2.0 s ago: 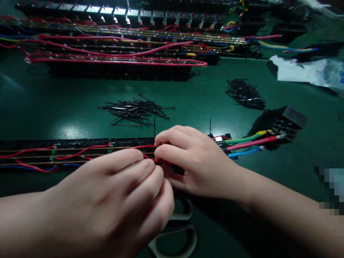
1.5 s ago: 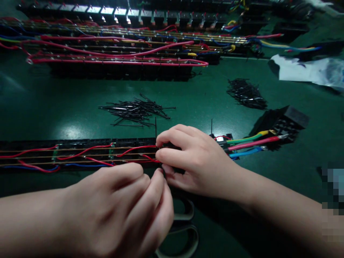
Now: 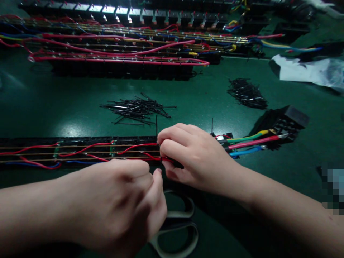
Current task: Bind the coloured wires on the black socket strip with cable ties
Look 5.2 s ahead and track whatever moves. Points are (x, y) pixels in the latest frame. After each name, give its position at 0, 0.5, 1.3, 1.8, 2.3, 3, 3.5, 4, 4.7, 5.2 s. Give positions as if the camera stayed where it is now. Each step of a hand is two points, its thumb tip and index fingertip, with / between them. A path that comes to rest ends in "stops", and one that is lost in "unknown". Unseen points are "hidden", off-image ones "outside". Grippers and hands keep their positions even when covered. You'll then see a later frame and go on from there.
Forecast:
black socket strip with coloured wires: (134, 151) (135, 150) (135, 150) (134, 150) (134, 150) (134, 149) (134, 150) (139, 149) (149, 143) (151, 142)
left hand: (150, 209)/(163, 196) (158, 214)/(170, 198) (159, 201)/(160, 189) (159, 195)/(158, 191) (160, 194)/(155, 191) (158, 192)/(155, 194) unknown
right hand: (164, 155)/(162, 156) (165, 157)/(163, 158) (166, 156)/(163, 158) (161, 158)/(160, 146) (160, 159)/(158, 146) (159, 158)/(157, 145) (159, 160)/(157, 146) (160, 156)/(158, 141) (167, 146)/(166, 133) (164, 148)/(163, 138)

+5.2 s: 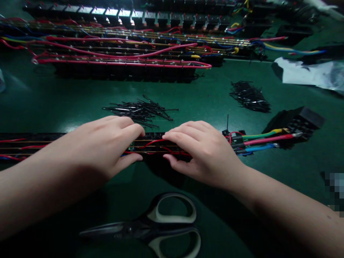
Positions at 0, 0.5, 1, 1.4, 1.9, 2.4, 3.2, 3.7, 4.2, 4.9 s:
black socket strip with coloured wires: (153, 145) (159, 145) (159, 145) (161, 145) (165, 146) stops
left hand: (139, 151)/(137, 142) (148, 151)/(147, 142) (137, 151)/(134, 143) (134, 150)/(131, 145) (139, 150)/(138, 143) (143, 156)/(142, 140) stops
right hand: (166, 152)/(165, 142) (167, 151)/(168, 143) (168, 151)/(166, 141) (170, 150)/(168, 142) (164, 157)/(165, 139) (167, 152)/(166, 138) (167, 153)/(166, 138) (165, 152)/(166, 139) (209, 92)/(181, 127) (207, 100)/(183, 118)

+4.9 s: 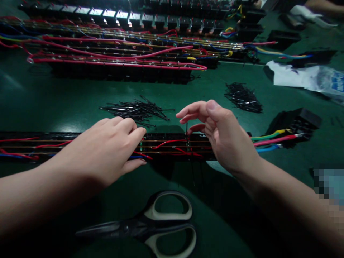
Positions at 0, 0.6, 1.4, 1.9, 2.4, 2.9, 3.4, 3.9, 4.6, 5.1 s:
black socket strip with coloured wires: (162, 146) (162, 146) (162, 146) (163, 147) (164, 146) (167, 146) (172, 145) (178, 146) (183, 146) (189, 146)
left hand: (138, 155)/(137, 139) (137, 155)/(138, 138) (136, 155)/(138, 137) (137, 155)/(139, 137) (133, 154)/(141, 137) (141, 155)/(144, 136) (148, 154)/(151, 135) (138, 152)/(145, 138) (142, 150)/(147, 141) (153, 151)/(157, 138)
right hand: (201, 100)/(179, 117) (206, 145)/(192, 128) (192, 153)/(185, 142) (196, 153)/(186, 143) (174, 143)/(171, 125) (164, 151)/(160, 136) (166, 151)/(166, 139) (169, 151)/(171, 145) (171, 153)/(166, 144) (170, 154)/(167, 139)

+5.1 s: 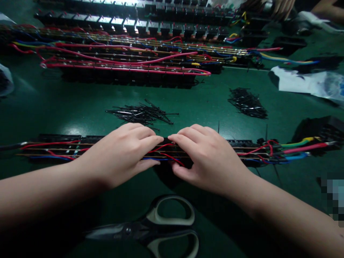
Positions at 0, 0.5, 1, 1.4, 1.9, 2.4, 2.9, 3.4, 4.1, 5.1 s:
black cable tie: hidden hidden hidden hidden hidden hidden hidden (134, 113) (133, 111) (170, 141)
left hand: (156, 154)/(161, 142) (155, 156)/(162, 143) (162, 165)/(164, 145) (149, 127)/(151, 127) (136, 123)/(136, 116) (133, 120)/(137, 115) (133, 120)/(136, 115) (129, 116)/(135, 108) (131, 112)/(133, 106) (159, 144)/(162, 143)
right hand: (173, 158)/(170, 143) (171, 158)/(166, 145) (172, 159)/(168, 146) (172, 159)/(170, 149) (173, 160)/(168, 148) (173, 160)/(168, 148) (172, 160)/(168, 148) (172, 161)/(168, 148) (173, 160)/(168, 147) (177, 142)/(174, 141)

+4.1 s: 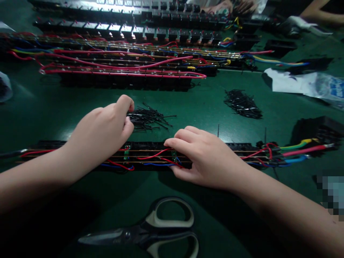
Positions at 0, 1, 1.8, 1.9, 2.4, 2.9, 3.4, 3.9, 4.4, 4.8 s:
black socket strip with coloured wires: (194, 156) (193, 156) (193, 156) (193, 156) (194, 158) (195, 157) (194, 157) (195, 157) (191, 155) (183, 157)
black cable tie: (131, 115) (168, 143) (170, 142) (169, 142) (170, 144) (172, 144) (173, 144) (172, 152) (187, 144) (181, 148)
left hand: (129, 116)/(131, 110) (157, 147)/(160, 145) (156, 146)/(161, 145) (156, 146)/(161, 145) (158, 150)/(162, 143) (159, 154)/(155, 149) (161, 155)/(159, 148) (158, 153)/(161, 148) (159, 155)/(159, 148) (151, 155)/(147, 154)
right hand: (171, 162)/(167, 149) (175, 144)/(172, 143) (176, 142)/(174, 144) (176, 142)/(174, 144) (176, 144)/(167, 144) (177, 144)/(170, 145) (179, 142)/(172, 145) (175, 151)/(172, 155) (195, 144)/(190, 147) (189, 148)/(185, 151)

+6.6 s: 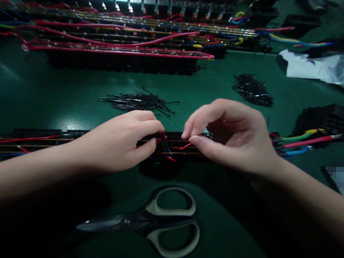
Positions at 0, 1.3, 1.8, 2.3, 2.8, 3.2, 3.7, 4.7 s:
black cable tie: (183, 140) (178, 151) (176, 155) (174, 155) (174, 152) (172, 148) (171, 149) (170, 146)
right hand: (186, 137)/(196, 139) (185, 147)/(189, 155) (182, 154)/(181, 160) (179, 155)/(178, 160) (179, 151)/(177, 156) (178, 147)/(177, 153) (177, 148)/(175, 153) (178, 145)/(178, 153)

